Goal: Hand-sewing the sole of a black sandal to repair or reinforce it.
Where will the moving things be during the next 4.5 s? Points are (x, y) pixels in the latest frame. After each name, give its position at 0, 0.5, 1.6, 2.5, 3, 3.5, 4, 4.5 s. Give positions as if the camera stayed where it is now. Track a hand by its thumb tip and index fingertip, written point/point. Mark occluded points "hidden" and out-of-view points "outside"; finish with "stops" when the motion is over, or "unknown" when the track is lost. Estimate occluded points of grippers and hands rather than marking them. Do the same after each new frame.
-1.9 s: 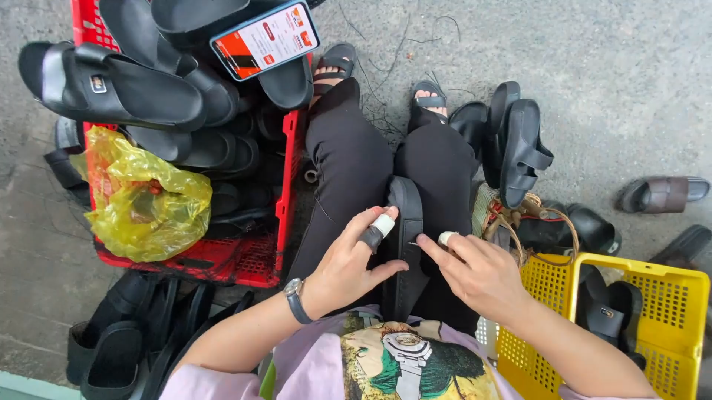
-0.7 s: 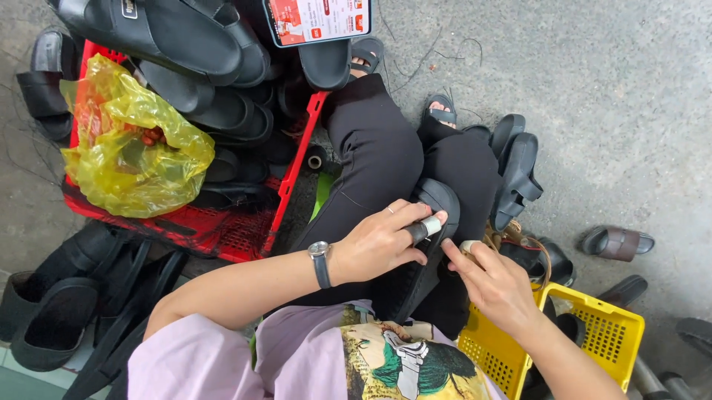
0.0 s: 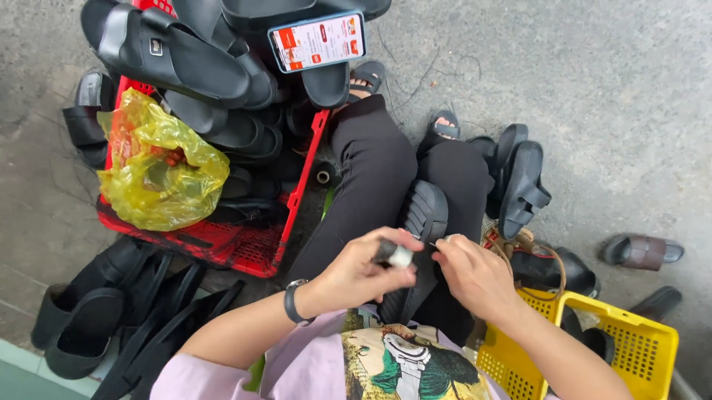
black sandal with ribbed sole: (418, 250) (418, 250) (418, 250) (425, 246) (431, 241) stops
wooden-handled sewing awl: (442, 247) (470, 257) (482, 284) (468, 246) (450, 240) (472, 248) (478, 262) (484, 277)
left hand: (410, 271)/(405, 259) (430, 249)/(417, 249) (432, 236)/(441, 248) (433, 246)/(405, 225) (435, 257)/(404, 242) (425, 242)/(428, 229) (430, 263)/(415, 261) (426, 236)/(401, 207)
right hand: (435, 252)/(436, 239) (466, 262)/(448, 237) (464, 276)/(453, 266) (469, 255)/(443, 230) (448, 248)/(444, 230) (473, 262)/(452, 232) (536, 252)/(521, 249) (455, 261)/(465, 214)

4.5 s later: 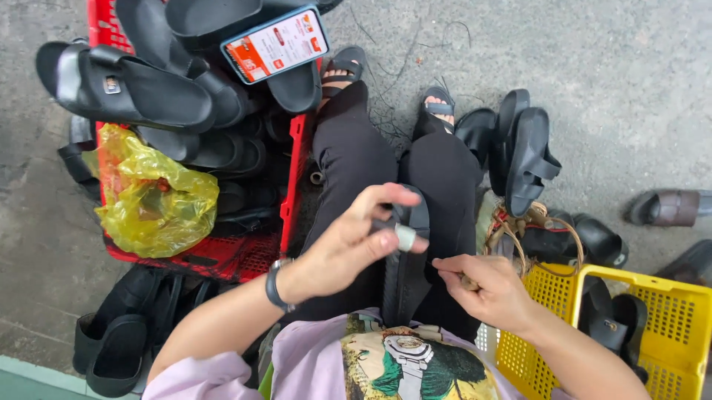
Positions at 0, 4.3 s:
left hand: (401, 247)/(372, 220) (332, 222)/(327, 209)
right hand: (437, 268)/(441, 217) (431, 211)/(429, 195)

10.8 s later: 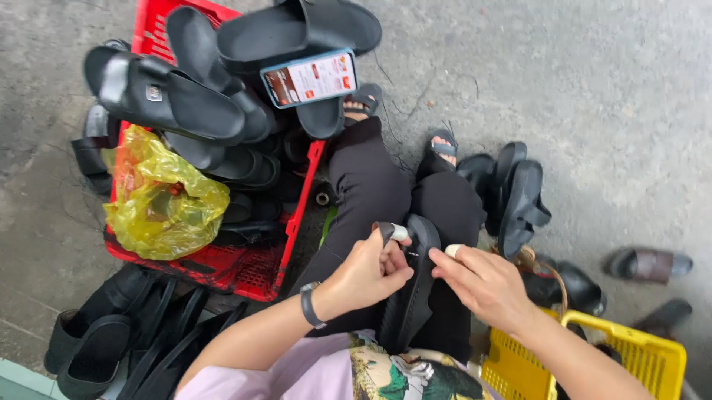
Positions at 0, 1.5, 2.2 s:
wooden-handled sewing awl: (438, 259) (443, 290) (459, 271)
left hand: (405, 267)/(403, 243) (415, 272)/(402, 275) (366, 179)/(360, 167)
right hand: (441, 271)/(434, 250) (442, 292)/(445, 265) (458, 279)/(442, 254)

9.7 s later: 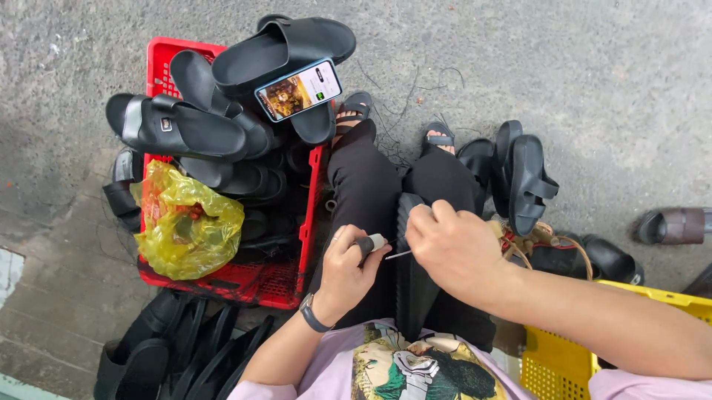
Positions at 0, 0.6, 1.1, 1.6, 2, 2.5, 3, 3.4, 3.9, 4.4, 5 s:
black sandal with ribbed sole: (414, 272) (414, 272) (414, 272) (441, 261) (418, 241) (420, 215) (416, 209) (422, 208) (421, 206) (419, 214) (419, 214)
wooden-handled sewing awl: hidden hidden hidden hidden hidden hidden (454, 287) (454, 285) (438, 284) (432, 291) (422, 302)
red-handled thread snips: (405, 253) (498, 246) (481, 280) hidden hidden hidden hidden hidden hidden hidden hidden
left hand: (391, 242)/(378, 248) (390, 252)/(378, 218) (422, 255)/(405, 205) (433, 337)/(445, 291) (415, 319)/(430, 327) (418, 305)/(410, 265) (433, 287)/(410, 237) (432, 294)/(415, 238) (423, 291)/(417, 243) (413, 331)/(409, 257) (398, 315)/(392, 273)
right hand: (414, 227)/(415, 221) (502, 259)/(504, 229) (483, 294)/(490, 287) (495, 284)/(505, 270) (489, 264)/(486, 238) (424, 257)/(416, 239) (460, 295)/(451, 274) (455, 290)/(428, 273) (443, 291)/(424, 271) (428, 305)/(419, 273) (426, 311)/(417, 301)

